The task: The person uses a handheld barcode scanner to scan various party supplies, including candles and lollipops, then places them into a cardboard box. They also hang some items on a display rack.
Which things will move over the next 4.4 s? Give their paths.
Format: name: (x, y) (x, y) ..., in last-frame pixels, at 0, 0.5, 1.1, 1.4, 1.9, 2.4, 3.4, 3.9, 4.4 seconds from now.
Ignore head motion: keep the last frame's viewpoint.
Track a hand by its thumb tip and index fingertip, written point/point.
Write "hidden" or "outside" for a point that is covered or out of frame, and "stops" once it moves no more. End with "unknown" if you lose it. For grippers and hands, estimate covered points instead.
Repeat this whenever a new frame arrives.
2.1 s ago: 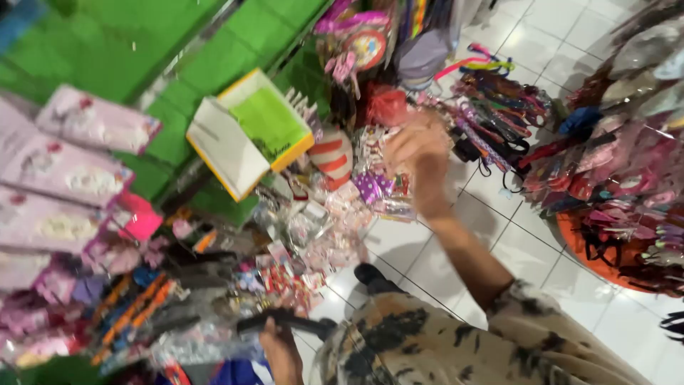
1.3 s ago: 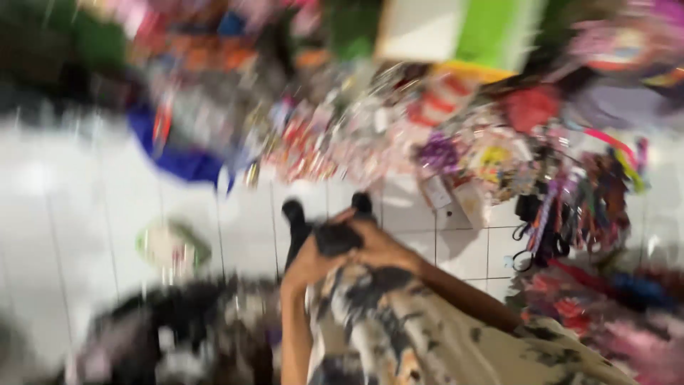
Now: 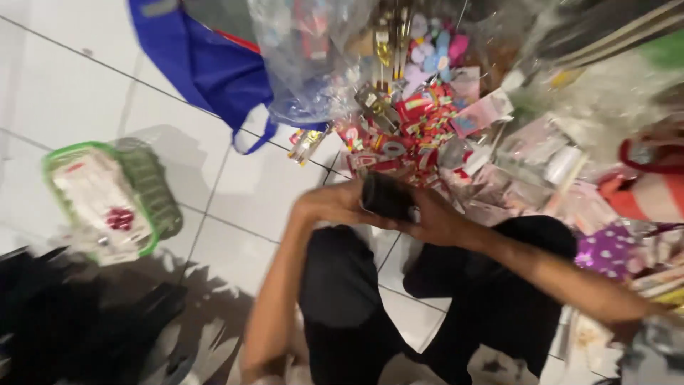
black handheld barcode scanner: (387, 198) (377, 176) (412, 175) (411, 178) (404, 160) (404, 123) (371, 172) (408, 175) (228, 213)
left hand: (388, 231)/(403, 205) (343, 154)/(342, 145) (321, 117)/(310, 91) (319, 118)/(313, 95) (377, 155)/(393, 166) (376, 90)/(410, 77) (348, 137)/(389, 139) (398, 140)/(428, 144) (222, 203)/(236, 189)
right hand: (391, 227)/(385, 190) (377, 198)/(375, 180) (407, 197)/(414, 189) (408, 199)/(416, 194) (389, 184)/(390, 166) (439, 204)/(457, 153) (605, 182)/(599, 161) unknown

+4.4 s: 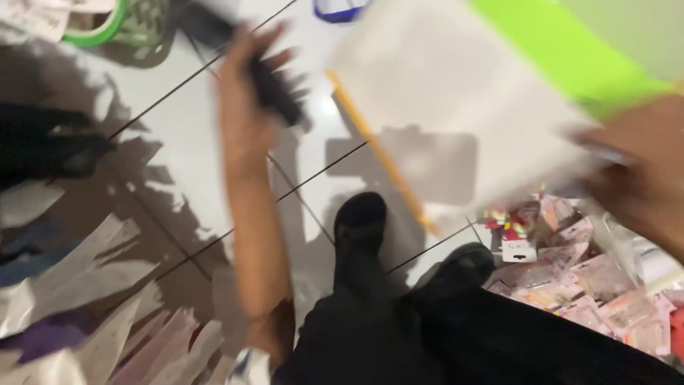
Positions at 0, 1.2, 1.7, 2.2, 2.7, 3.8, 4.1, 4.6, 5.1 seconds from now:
black handheld barcode scanner: (244, 62) (277, 159) (272, 158) (277, 155) (300, 160) (356, 151) (432, 130) (460, 107) (444, 123)
yellow-edged cardboard box with green lining: hidden (290, 43) (290, 45) (305, 52) (329, 63) (312, 87) stops
gold number candle on dark card: outside outside (414, 86) (439, 54) (481, 53) (467, 159) (458, 199) stops
red number 2 candle pack: hidden (406, 42) (399, 79) (417, 63) (443, 53) (476, 106) (476, 106) (476, 106) (471, 110)
red number 0 candle pack: (538, 107) (538, 107) (538, 107) (538, 107) (538, 107) (538, 107) (538, 107) (538, 107) (545, 94)
left hand: (248, 32)/(275, 29) (301, 144)/(292, 141) (301, 145)/(291, 146) (306, 148)/(292, 146) (333, 155)/(314, 150) (392, 148)/(391, 147) (450, 147)/(440, 136) (471, 130)/(454, 115) (466, 141)/(443, 122)

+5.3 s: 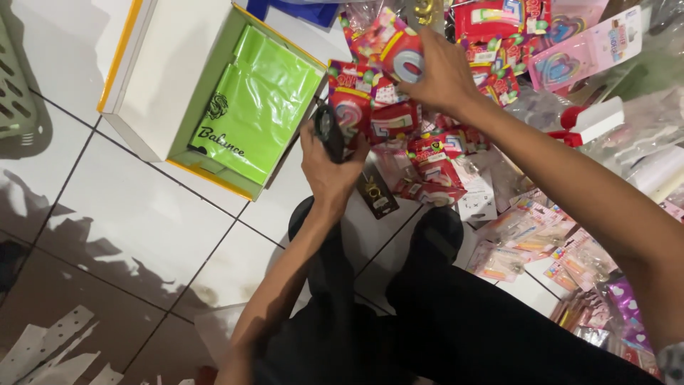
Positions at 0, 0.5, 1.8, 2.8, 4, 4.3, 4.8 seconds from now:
black handheld barcode scanner: (329, 133) (317, 147) (247, 146) (262, 156) (394, 143) (411, 131) (403, 129)
red number 2 candle pack: (349, 102) (337, 112) (266, 95) hidden hidden hidden hidden
red number 0 candle pack: (401, 56) (388, 127) hidden hidden hidden hidden hidden
red number 2 candle pack: (382, 49) (382, 49) (376, 62) (306, 95) stops
bunch of red number candle packs: (496, 34) (496, 34) (496, 34) (498, 106) (470, 110) (466, 113) (467, 119)
left hand: (365, 139)/(340, 122) (351, 155)/(321, 139) (272, 127)/(273, 136) (281, 135)/(277, 131) (422, 160)/(415, 149) (439, 147)/(430, 150) (433, 141)/(424, 149)
right hand: (402, 89)/(422, 49) (408, 141)/(394, 91) (380, 54)/(386, 27) (453, 70)/(462, 50) (504, 106)/(536, 73) (490, 130)/(506, 67) (486, 134)/(488, 78)

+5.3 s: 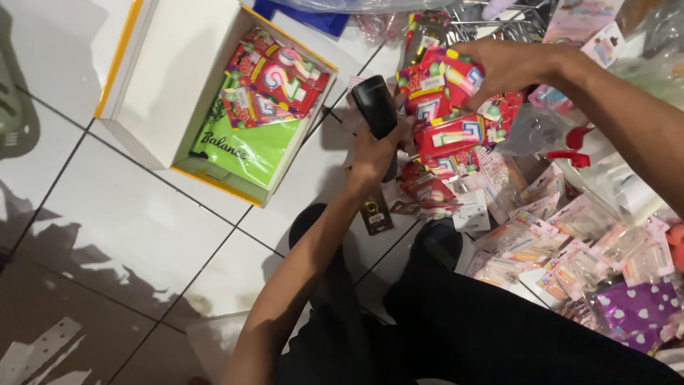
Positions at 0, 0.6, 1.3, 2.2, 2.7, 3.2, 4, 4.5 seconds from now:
black handheld barcode scanner: (376, 112) (225, 163) (208, 178) (206, 170) (237, 155) (229, 202) (275, 213) (214, 224)
bunch of red number candle packs: (444, 102) (277, 111) (235, 119) (222, 109) (261, 106) (229, 120) stops
red number 3 candle packs: (436, 184) (436, 184) (436, 184) (436, 184) (436, 184) (395, 211) (370, 149) (281, 129)
left hand: (412, 121)/(404, 97) (264, 152)/(253, 131) (218, 156)/(220, 140) (209, 141)/(215, 140) (239, 129)/(245, 123) (250, 177)/(231, 155) (317, 210)/(308, 191) (247, 202)/(240, 187)
right hand: (468, 115)/(454, 67) (309, 122)/(292, 57) (264, 117)/(231, 57) (247, 100)/(232, 27) (382, 126)/(389, 116) (400, 251)/(404, 195) (381, 195)/(373, 169) (267, 168)/(265, 127)

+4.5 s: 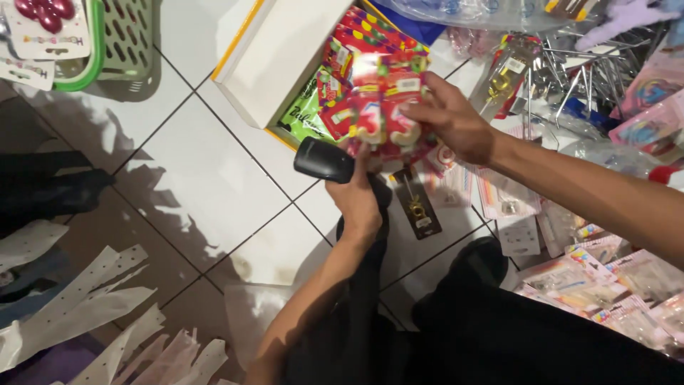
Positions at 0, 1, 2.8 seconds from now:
black handheld barcode scanner: (331, 166) (307, 154) (297, 151)
red number 3 candle packs: (386, 105) (330, 107) (317, 114)
left hand: (367, 145)/(357, 138) (323, 133)/(324, 141) (313, 132)/(310, 134)
right hand: (401, 107)/(394, 83) (509, 84)/(516, 56) unknown

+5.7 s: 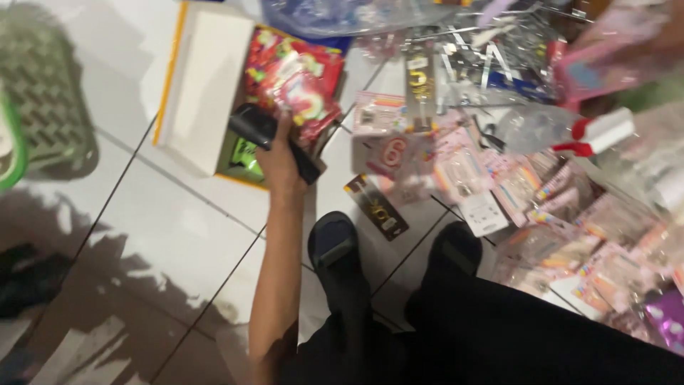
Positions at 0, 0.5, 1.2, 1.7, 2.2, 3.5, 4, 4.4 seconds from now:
black handheld barcode scanner: (273, 140) (264, 143) (226, 172) (235, 171) (231, 175) (237, 166) (234, 164) (233, 159)
yellow-edged cardboard box with green lining: (248, 94) (248, 94) (261, 75) (259, 72) (283, 75) (308, 93) (297, 88) (303, 76)
red number 3 candle packs: (299, 98) (307, 74) stops
pink carded candle packs: (609, 64) (448, 51) (237, 35) (220, 45) (241, 47) (268, 54) (245, 37) (258, 26)
left hand: (286, 114)/(283, 115) (285, 124)/(286, 122) (249, 151)/(249, 149) (254, 149)/(250, 146) (250, 153)/(246, 151) (256, 147)/(255, 155) (254, 143)/(249, 145) (254, 138)/(243, 135)

